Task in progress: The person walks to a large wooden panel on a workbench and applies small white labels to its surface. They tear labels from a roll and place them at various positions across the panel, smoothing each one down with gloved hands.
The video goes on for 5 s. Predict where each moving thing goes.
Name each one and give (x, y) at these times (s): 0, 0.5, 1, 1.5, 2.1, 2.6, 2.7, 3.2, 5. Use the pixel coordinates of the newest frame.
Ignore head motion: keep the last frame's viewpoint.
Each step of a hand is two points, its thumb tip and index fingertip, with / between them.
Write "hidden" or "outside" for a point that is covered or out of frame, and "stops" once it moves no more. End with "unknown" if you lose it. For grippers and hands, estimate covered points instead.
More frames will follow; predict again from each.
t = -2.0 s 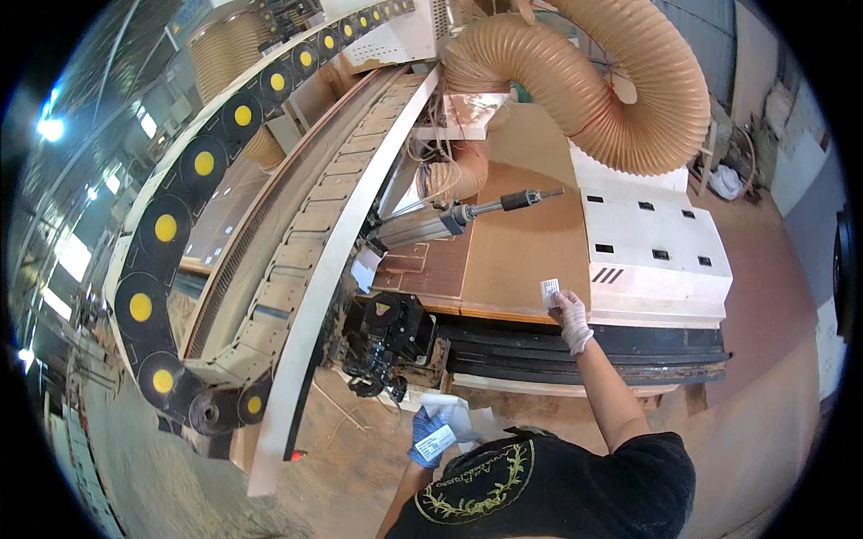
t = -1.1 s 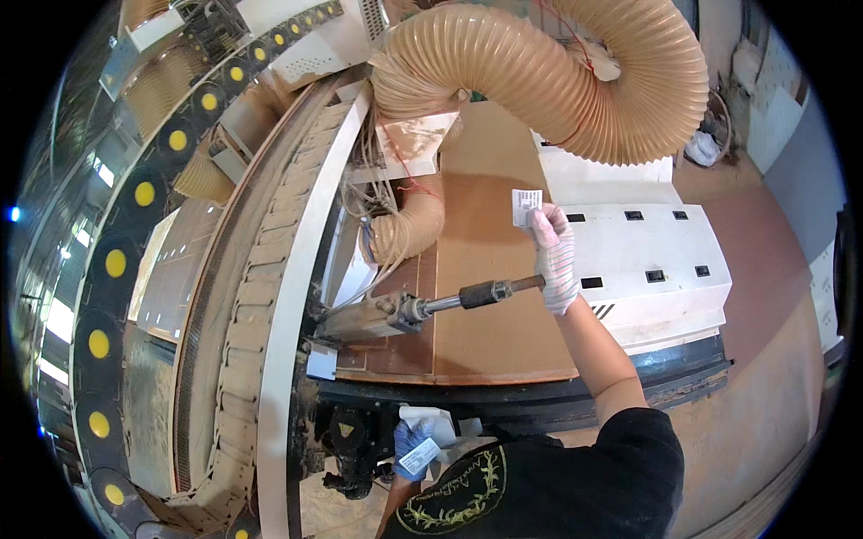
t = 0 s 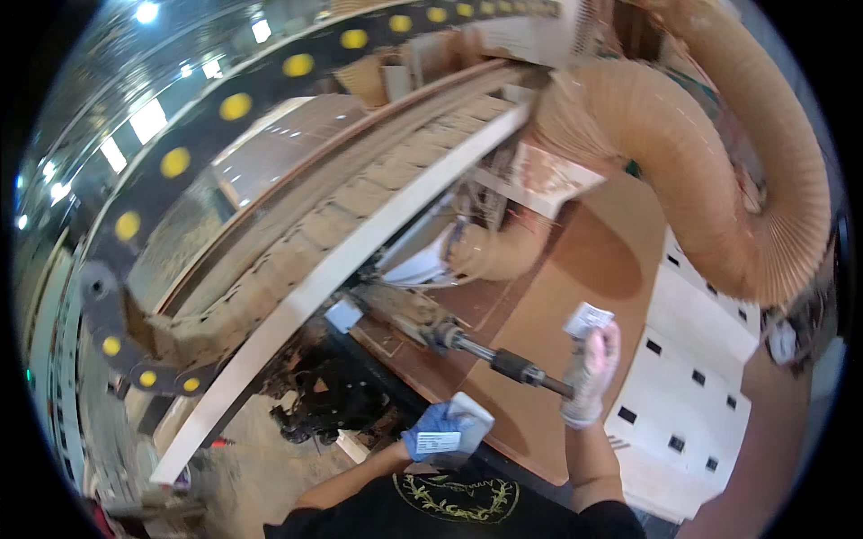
white label backing strip: (468, 422) (446, 431) (455, 449) (463, 465) (470, 464) (396, 477) (380, 475) (362, 460) (403, 346)
small white printed label: (588, 321) (573, 243) (576, 227) (599, 240) (594, 261) stops
small white printed label: (437, 442) (420, 446) (431, 460) (442, 472) (455, 488) (385, 508) (372, 506) (372, 499) (489, 259)
left hand: (469, 421)/(475, 417) (434, 415)/(427, 417) (416, 407)/(417, 406) (426, 436)/(425, 432) (457, 456)/(452, 446) (388, 477)/(388, 467) (375, 477)/(375, 468) (360, 464)/(358, 458) (405, 317)/(405, 314)
right hand: (594, 328)/(592, 329) (576, 245)/(575, 253) (581, 226)/(591, 223) (585, 254)/(597, 243) (547, 434)/(533, 427) (422, 527)/(409, 510) (403, 528)/(391, 509) (375, 504)/(371, 483) (499, 261)/(496, 259)

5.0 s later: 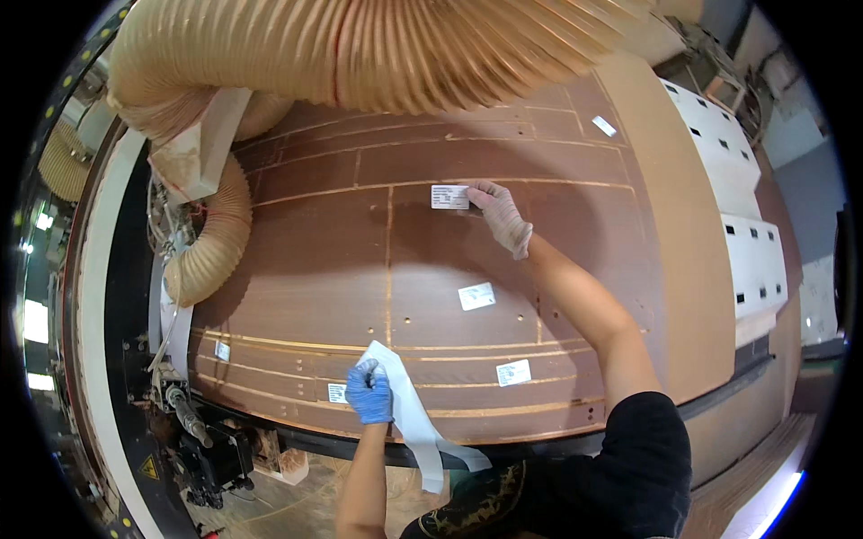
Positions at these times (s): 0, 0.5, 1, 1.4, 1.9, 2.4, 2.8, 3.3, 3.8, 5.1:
white label backing strip: (409, 411) (408, 392) (411, 397) (414, 405) (412, 401) (414, 398) (415, 401) (404, 407) (420, 427) (539, 524)
small white printed label: (450, 197) (336, 173) (333, 173) (337, 171) (337, 171) (337, 171) (337, 172) (400, 292) (466, 494) outside
left hand: (378, 367)/(375, 364) (389, 371)/(383, 368) (390, 369)/(384, 364) (387, 365)/(381, 360) (390, 369)/(384, 363) (396, 368)/(389, 360) (393, 363)/(389, 358) (378, 369)/(348, 354) (419, 454)/(402, 414) (548, 537)/(502, 523)
right hand: (468, 191)/(460, 191) (344, 162)/(350, 149) (331, 196)/(339, 172) (354, 186)/(365, 174) (351, 186)/(363, 174) (359, 198)/(371, 185) (359, 199)/(372, 186) (414, 290)/(417, 283) (465, 491)/(474, 468) (555, 514)/(550, 506)

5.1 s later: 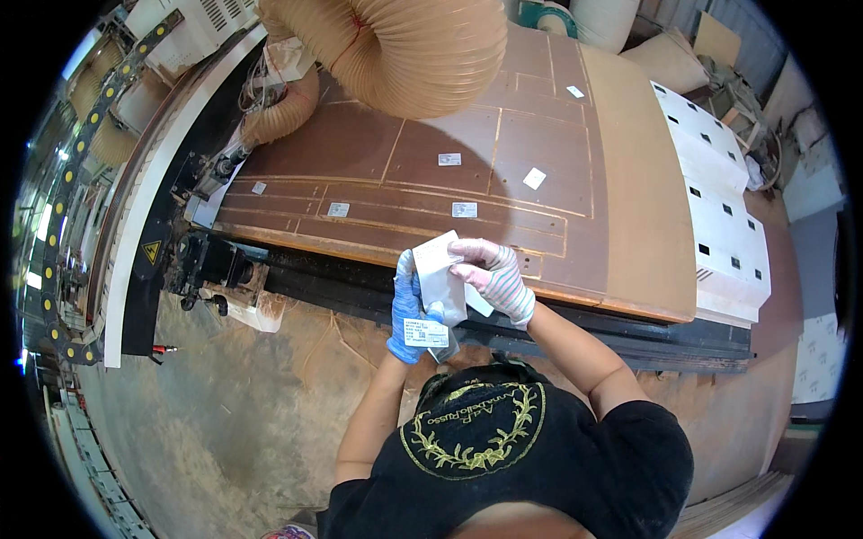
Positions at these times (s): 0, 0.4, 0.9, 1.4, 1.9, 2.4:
white label backing strip: (440, 276) (423, 314) (422, 328) (387, 354) (379, 352) (365, 361)
small white printed label: (426, 333) (406, 362) (394, 378) (366, 386) (360, 391) (345, 401)
small white printed label: hidden (415, 284) (440, 265) (448, 258) (446, 257) (445, 244)
left hand: (447, 304)/(406, 252) (426, 336)/(410, 295) (417, 361)/(407, 327) (387, 367)/(372, 336) (381, 371)/(360, 341) (363, 378)/(343, 351)
right hand: (457, 272)/(451, 254) (436, 298)/(429, 287) (459, 270)/(453, 264) (470, 277)/(460, 256) (465, 275)/(459, 255) (454, 264)/(454, 243)

